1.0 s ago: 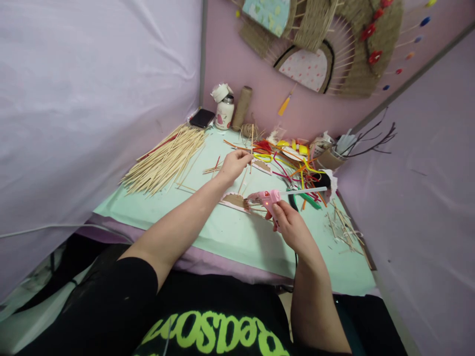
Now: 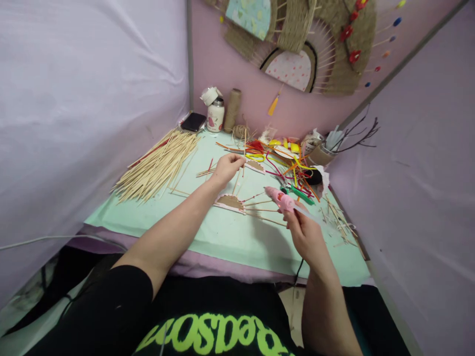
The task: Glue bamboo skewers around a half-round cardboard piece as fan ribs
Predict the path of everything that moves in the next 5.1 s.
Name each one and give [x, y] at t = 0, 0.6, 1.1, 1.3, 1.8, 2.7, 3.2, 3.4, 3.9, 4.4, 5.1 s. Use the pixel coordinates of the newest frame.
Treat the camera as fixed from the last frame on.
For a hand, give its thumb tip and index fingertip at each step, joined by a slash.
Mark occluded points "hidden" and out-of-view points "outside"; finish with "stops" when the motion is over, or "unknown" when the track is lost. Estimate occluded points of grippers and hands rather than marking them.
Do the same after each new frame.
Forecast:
pink hot glue gun: [283, 202] [326, 230] [328, 236] stops
thin bamboo skewer: [244, 154] [252, 190] [256, 188] stops
left hand: [246, 160]/[244, 164] [246, 189]/[247, 191] [247, 189]/[246, 191] [247, 190]/[247, 192] [247, 190]/[246, 193] [246, 192]/[244, 192] [246, 191]/[244, 192] stops
right hand: [287, 210]/[282, 206] [322, 233]/[332, 233] [271, 178]/[274, 173] [265, 177]/[267, 175] [265, 178]/[262, 178] [268, 182]/[259, 177] [266, 181]/[259, 178] [267, 182]/[259, 178] [271, 181]/[263, 173] unknown

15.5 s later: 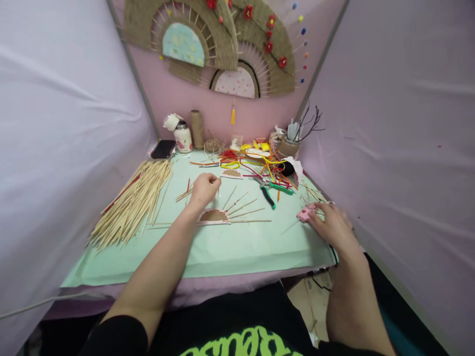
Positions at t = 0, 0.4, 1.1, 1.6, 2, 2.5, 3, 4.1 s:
pink hot glue gun: [308, 215] [310, 216] [244, 209] [235, 211] [234, 211] [233, 209] [232, 208] [300, 215]
thin bamboo skewer: hidden [203, 180] [206, 168] [207, 168] [208, 168] [208, 168] [208, 168] [220, 202]
left hand: [218, 180]/[219, 185] [206, 167]/[205, 172] [211, 169]/[209, 173] [211, 170]/[209, 174] [211, 171]/[210, 174] [211, 171]/[210, 174] [211, 171]/[210, 174] [221, 192]/[222, 193]
right hand: [310, 210]/[312, 205] [310, 220]/[317, 224] [248, 213]/[244, 221] [239, 214]/[239, 225] [238, 213]/[240, 225] [238, 212]/[240, 224] [237, 210]/[240, 221] [293, 196]/[297, 185]

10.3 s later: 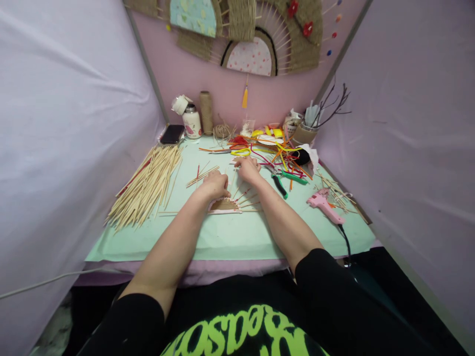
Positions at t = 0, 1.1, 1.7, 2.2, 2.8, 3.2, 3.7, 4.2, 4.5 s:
left hand: [229, 196]/[226, 189] [230, 195]/[232, 177] stops

